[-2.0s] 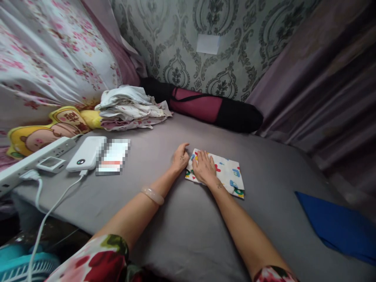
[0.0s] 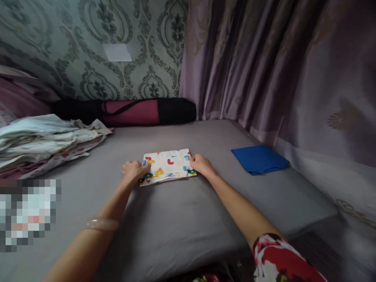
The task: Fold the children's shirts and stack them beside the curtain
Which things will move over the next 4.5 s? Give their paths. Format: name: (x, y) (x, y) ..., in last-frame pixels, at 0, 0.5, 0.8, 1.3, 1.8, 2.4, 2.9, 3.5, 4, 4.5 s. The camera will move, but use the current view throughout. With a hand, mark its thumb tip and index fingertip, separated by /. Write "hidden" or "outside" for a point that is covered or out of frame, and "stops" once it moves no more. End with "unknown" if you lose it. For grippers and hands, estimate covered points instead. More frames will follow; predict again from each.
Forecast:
white shirt with colorful letter print: (168, 166) (174, 165) (179, 164) (240, 156) (275, 151) (271, 151) (272, 150) (276, 153) (252, 150) (229, 147)
right hand: (191, 158)/(193, 161) (188, 161)/(189, 159) (189, 160)/(190, 154) (236, 156)/(230, 149) (279, 156)/(270, 147) (282, 155)/(272, 148) (266, 151)/(266, 147) (248, 151)/(249, 146) unknown

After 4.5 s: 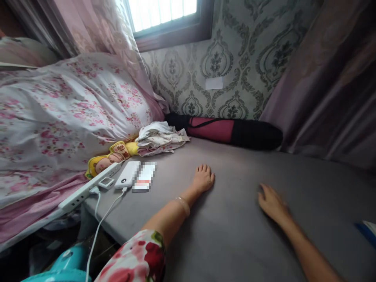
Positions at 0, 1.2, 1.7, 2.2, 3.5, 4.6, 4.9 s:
white long-sleeved baby shirt with bear pocket: (154, 130) (159, 127) (185, 131) (225, 165) (242, 186) (256, 199) (258, 195)
left hand: (214, 174)/(210, 168) (153, 131)/(153, 129) (183, 117)/(185, 113) (228, 143)/(229, 134) (236, 167)/(238, 163) (264, 179)/(264, 185) (245, 166)/(246, 174)

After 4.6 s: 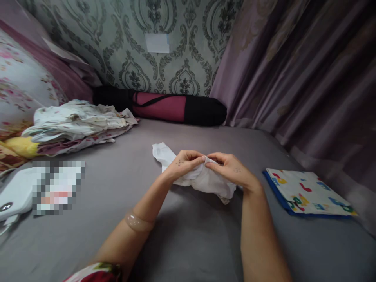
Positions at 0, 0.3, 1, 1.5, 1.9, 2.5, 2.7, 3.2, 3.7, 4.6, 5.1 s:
white long-sleeved baby shirt with bear pocket: (203, 175) (205, 170) (206, 171) (207, 170) (204, 171) (190, 165) (185, 178) (193, 142) (188, 174) (195, 155) (188, 147)
left hand: (206, 158)/(208, 162) (191, 147)/(194, 154) (191, 158)/(191, 159) (187, 152)/(183, 159) (183, 152)/(182, 156) (158, 122)/(159, 123) (139, 114)/(144, 119) (156, 110)/(156, 111) (155, 123)/(155, 126) (154, 108)/(157, 112) (161, 105)/(162, 108)
right hand: (207, 163)/(203, 159) (218, 155)/(217, 160) (223, 153)/(223, 160) (223, 154)/(222, 162) (221, 156)/(222, 164) (243, 138)/(232, 138) (262, 138)/(243, 140) (244, 124)/(238, 124) (250, 143)/(238, 141) (251, 126)/(242, 126) (238, 116)/(233, 118)

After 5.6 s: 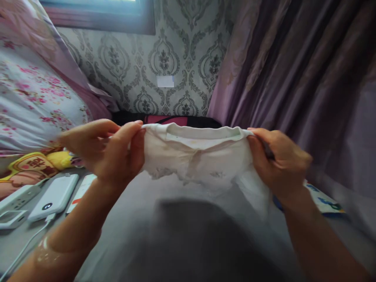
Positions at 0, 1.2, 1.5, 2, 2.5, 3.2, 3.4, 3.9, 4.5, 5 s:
white long-sleeved baby shirt with bear pocket: (195, 157) (188, 184) (188, 181) (188, 181) (188, 179) (187, 176) (193, 175) (186, 173) (185, 174) (190, 176)
right hand: (249, 142)/(244, 132) (204, 157)/(206, 158) (204, 153)/(205, 154) (201, 151)/(202, 153) (202, 152)/(202, 152) (195, 158)/(197, 153) (217, 157)/(215, 159) (228, 182)/(228, 177) (254, 174)/(249, 172) (244, 173)/(246, 176)

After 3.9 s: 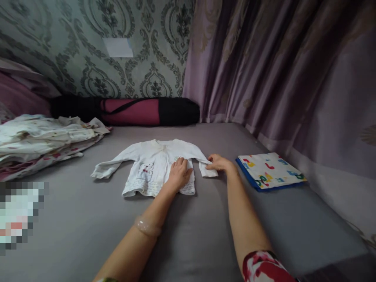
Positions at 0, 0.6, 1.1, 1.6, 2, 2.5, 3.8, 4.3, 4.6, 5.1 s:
white long-sleeved baby shirt with bear pocket: (160, 166) (160, 167) (166, 168) (167, 168) (169, 168) (168, 169) (161, 168) (162, 167) stops
left hand: (190, 170)/(189, 164) (192, 172)/(193, 165) (182, 148)/(185, 148) (183, 142)/(185, 142) (184, 143)/(185, 141) (184, 142)/(184, 143) (192, 149)/(188, 142) (192, 149)/(188, 142) (192, 148)/(188, 142) (126, 155)/(121, 150)
right hand: (207, 168)/(207, 163) (232, 156)/(227, 155) (223, 156)/(225, 159) (224, 152)/(225, 153) (229, 152)/(226, 150) (226, 153)/(227, 154) (225, 151)/(226, 150) (196, 150)/(197, 145) stops

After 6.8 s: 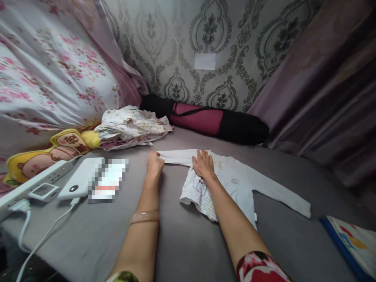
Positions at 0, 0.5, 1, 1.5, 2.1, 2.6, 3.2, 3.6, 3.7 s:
left hand: (158, 161)/(161, 156) (156, 154)/(154, 157) (157, 153)/(156, 155) (160, 151)/(159, 148) (154, 153)/(152, 149) (156, 150)/(154, 145) (152, 152)/(151, 147) (169, 147)/(170, 143) (184, 150)/(185, 147)

